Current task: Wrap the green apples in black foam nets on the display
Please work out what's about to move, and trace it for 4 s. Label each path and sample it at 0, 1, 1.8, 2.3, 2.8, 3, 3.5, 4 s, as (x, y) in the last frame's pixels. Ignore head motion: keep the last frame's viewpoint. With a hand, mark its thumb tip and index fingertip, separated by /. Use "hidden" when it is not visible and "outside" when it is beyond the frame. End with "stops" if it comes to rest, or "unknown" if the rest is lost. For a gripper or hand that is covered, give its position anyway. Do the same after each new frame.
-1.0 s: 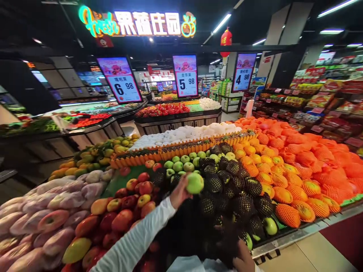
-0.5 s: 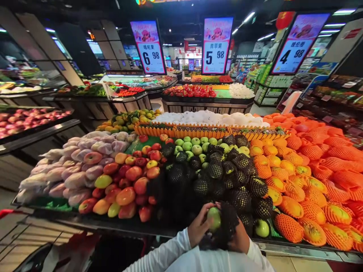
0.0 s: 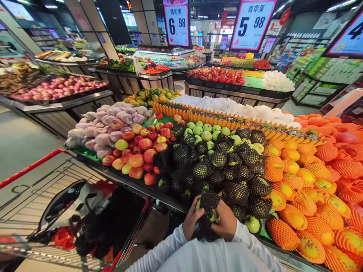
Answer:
green apple: (208, 209) (237, 222) (216, 209) (216, 209) (216, 209) (216, 209) (216, 209) hidden
black foam net: (210, 209) (238, 223) (216, 209) (216, 209) (216, 209) (216, 209) (216, 209) hidden
black foam net: hidden hidden hidden hidden hidden hidden (204, 182) (231, 196)
right hand: (208, 222)/(202, 204) (233, 235)/(242, 209) (205, 209)/(221, 197) (196, 208)/(211, 200) (194, 205)/(206, 198) (192, 201)/(203, 192) (200, 189)/(201, 187) (226, 197)/(225, 197)

